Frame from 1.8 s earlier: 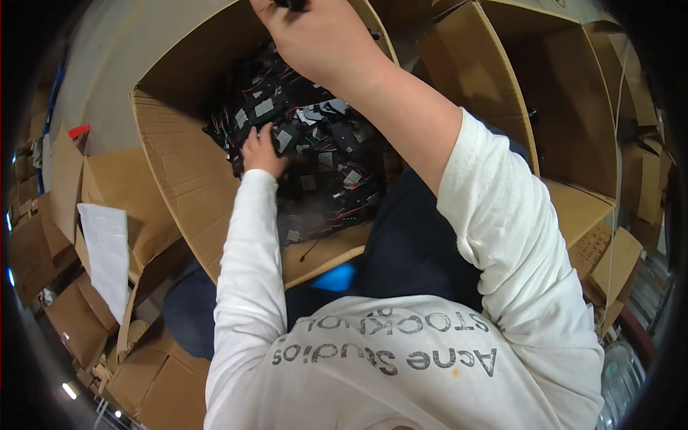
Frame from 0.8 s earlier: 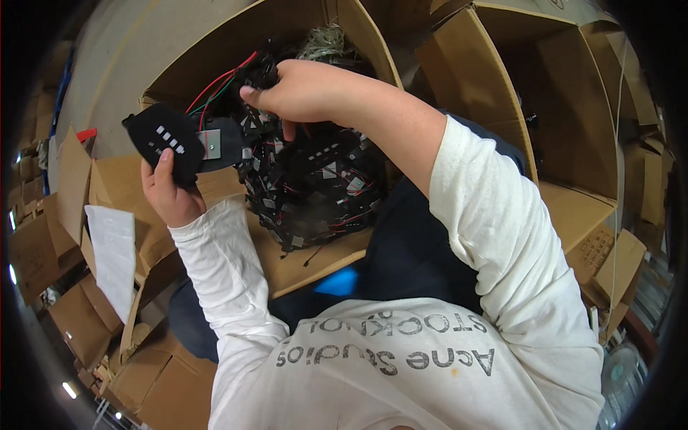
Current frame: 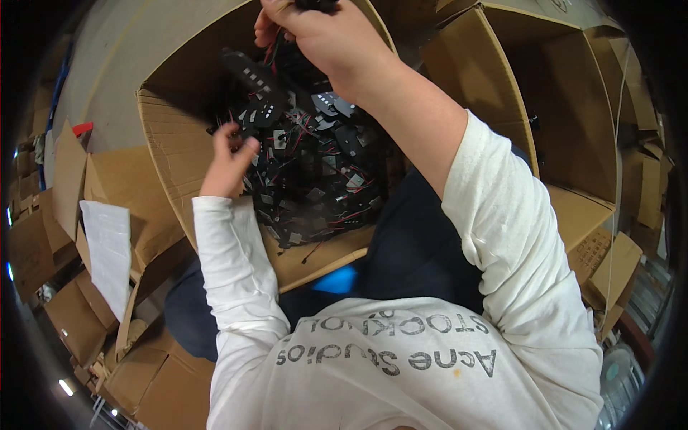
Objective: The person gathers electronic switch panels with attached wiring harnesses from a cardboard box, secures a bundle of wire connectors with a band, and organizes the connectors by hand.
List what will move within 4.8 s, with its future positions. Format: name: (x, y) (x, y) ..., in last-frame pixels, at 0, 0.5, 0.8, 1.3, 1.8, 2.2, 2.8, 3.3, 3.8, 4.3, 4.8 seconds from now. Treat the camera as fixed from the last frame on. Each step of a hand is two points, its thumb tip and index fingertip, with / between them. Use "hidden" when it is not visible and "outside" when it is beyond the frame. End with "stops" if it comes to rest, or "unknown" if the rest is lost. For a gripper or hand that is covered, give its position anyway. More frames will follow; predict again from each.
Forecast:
bundle of black wired switch panels: (285, 62) (312, 43) (300, 49) (301, 52) (268, 75) (266, 91) (260, 117) (264, 112) (255, 135) (264, 126) (299, 87)
left hand: (252, 146)/(240, 131) (294, 141)/(287, 132) (289, 140)/(284, 140) (286, 138)/(284, 129) (248, 180)/(239, 180) (251, 165)/(238, 164) (246, 125)/(233, 122) (250, 177)/(240, 171) (244, 145)/(233, 136) (225, 135)/(224, 122) (325, 155)/(303, 154)
right hand: outside/(261, 37) outside/(294, 19) (258, 39)/(268, 51) (266, 45)/(284, 45) (268, 84)/(277, 78) (283, 98)/(277, 92) (278, 125)/(271, 120) (286, 114)/(273, 111) (265, 138)/(248, 133) (253, 150)/(253, 138) (260, 59)/(258, 53)

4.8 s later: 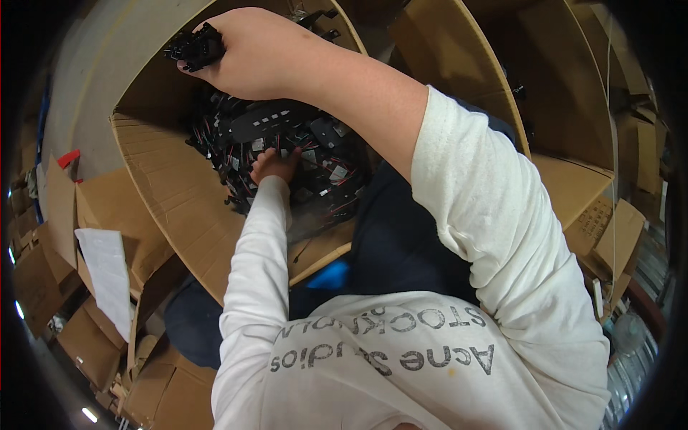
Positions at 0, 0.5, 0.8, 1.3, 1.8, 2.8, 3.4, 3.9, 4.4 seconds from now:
bundle of black wired switch panels: (242, 91) (241, 87) (222, 90) (263, 138) (250, 113) (251, 153) (238, 97) (248, 104) (240, 117)
black switch panel with wires: hidden (287, 175) (243, 199) (306, 159) (263, 134) hidden hidden hidden hidden
left hand: (300, 152)/(278, 154) (279, 171)/(274, 172) (188, 182)/(182, 186) (176, 135)/(178, 127) (307, 154)/(300, 151) (160, 153)/(158, 139) (276, 169)/(274, 161) (264, 182)/(264, 161) (233, 207)/(229, 191)
right hand: (195, 73)/(195, 66) (203, 79)/(203, 68) (202, 91)/(194, 79) (218, 130)/(214, 121) (215, 82)/(220, 76) (214, 147)/(191, 147) (218, 67)/(212, 54) (215, 76)/(212, 60) (222, 96)/(217, 86)

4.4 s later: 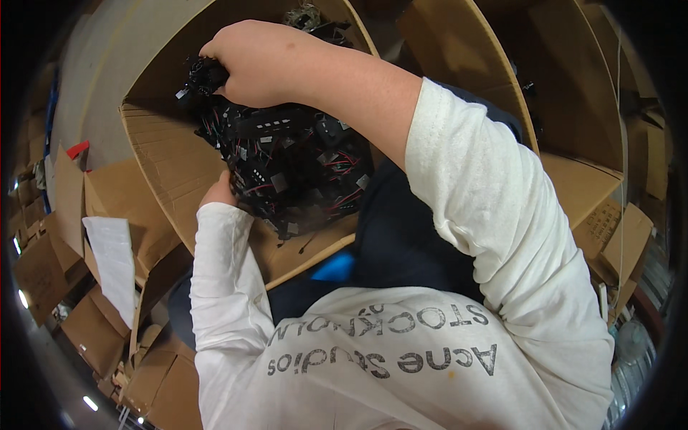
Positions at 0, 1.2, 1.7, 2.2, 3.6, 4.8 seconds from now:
bundle of black wired switch panels: (242, 105) (229, 138) (235, 125) (269, 79) (230, 322) (266, 330)
left hand: (238, 197)/(234, 181) (175, 151)/(168, 129) (146, 119)/(136, 98) (282, 155)/(272, 153) (205, 260)/(169, 249) (253, 343)/(218, 312)
right hand: (223, 85)/(219, 75) (210, 105)/(193, 91) (169, 119)/(178, 108) (208, 36)/(216, 29) (242, 327)/(211, 346) (248, 287)/(218, 275)

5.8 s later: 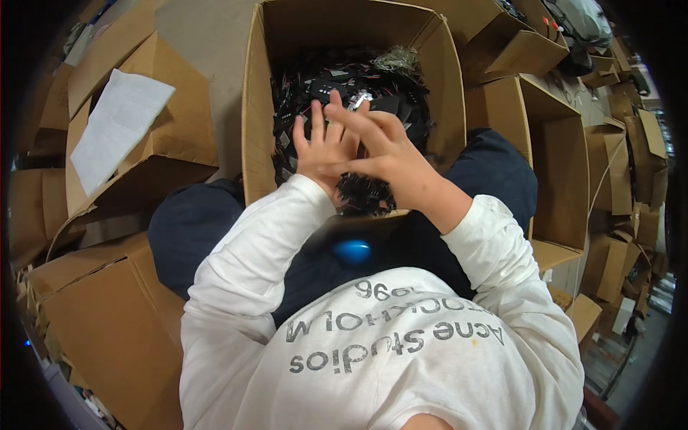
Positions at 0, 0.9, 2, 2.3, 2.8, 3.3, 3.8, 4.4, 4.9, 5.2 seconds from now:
left hand: (368, 164)/(365, 107) (363, 153)/(370, 126) (357, 165)/(373, 145) (365, 169)/(375, 151) (366, 170)/(380, 144) (361, 164)/(378, 129) (362, 165)/(375, 127) (360, 166)/(378, 132) (356, 162)/(371, 125) (358, 159)/(369, 123)
right hand: (366, 185)/(335, 168) (369, 171)/(372, 145) (365, 175)/(370, 156) (373, 181)/(376, 163) (369, 181)/(379, 177) (362, 183)/(369, 169) (356, 186)/(355, 169) (367, 176)/(394, 172) (353, 188)/(357, 169) (357, 178)/(369, 170)

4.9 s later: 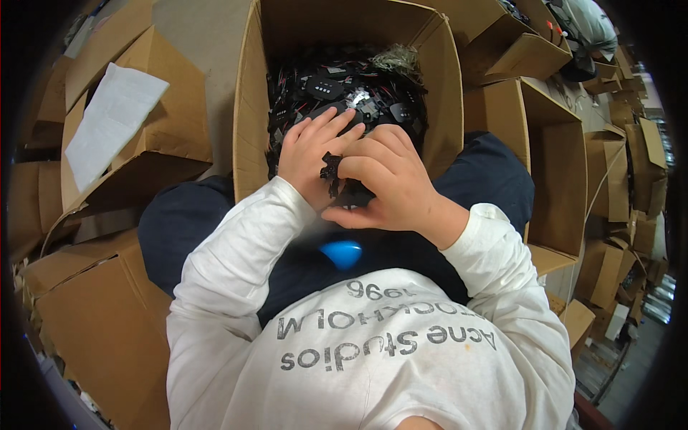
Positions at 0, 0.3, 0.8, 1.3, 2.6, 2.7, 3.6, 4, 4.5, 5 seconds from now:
bundle of black wired switch panels: (346, 191) (346, 183) (350, 183) (349, 188) (468, 96) (465, 102) (373, 192) (439, 107) (428, 134) (361, 196)
thin pale tie band: hidden hidden hidden hidden hidden hidden hidden (375, 70) (365, 62) (344, 142)
left hand: (347, 165)/(363, 127) (349, 161)/(361, 124) (343, 163)/(355, 127) (349, 169)/(364, 137) (377, 59)/(366, 59) (381, 59)/(372, 61) (334, 106)/(337, 107) (372, 69)/(364, 70) (368, 48)/(368, 56) (325, 151)/(324, 146)
right hand: (340, 194)/(344, 175) (345, 183)/(356, 176) (347, 179)/(354, 165) (347, 197)/(336, 163) (449, 90)/(449, 78) (445, 98)/(442, 83) (373, 238)/(356, 231) (431, 126)/(424, 102) (418, 172)/(414, 151) (382, 188)/(373, 151)

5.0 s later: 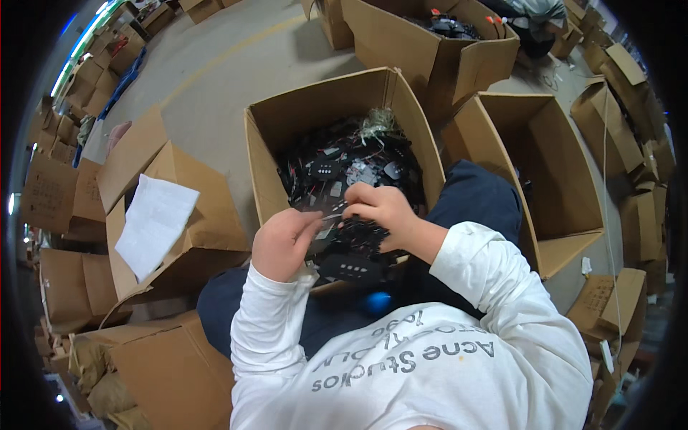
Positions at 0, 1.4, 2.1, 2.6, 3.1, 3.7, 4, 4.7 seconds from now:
bundle of black wired switch panels: (353, 249) (409, 381) (379, 317) (374, 320) (369, 308) stops
thin pale tie band: (331, 217) (353, 303) (369, 295) (369, 297) (363, 278) (365, 275) (361, 275) (351, 276)
left hand: (320, 227)/(320, 223) (340, 287)/(348, 285) (385, 337)/(381, 334) (372, 314)/(368, 313) (358, 282)/(359, 272) (360, 281)/(355, 276) (367, 286)/(367, 281) (351, 276)/(345, 280)
right hand: (368, 240)/(349, 218) (394, 350)/(384, 327) (381, 290)/(380, 280) (384, 301)/(384, 296) (370, 285)/(376, 286) (376, 285)/(371, 280) (377, 308)/(374, 299) (376, 288)/(380, 289)

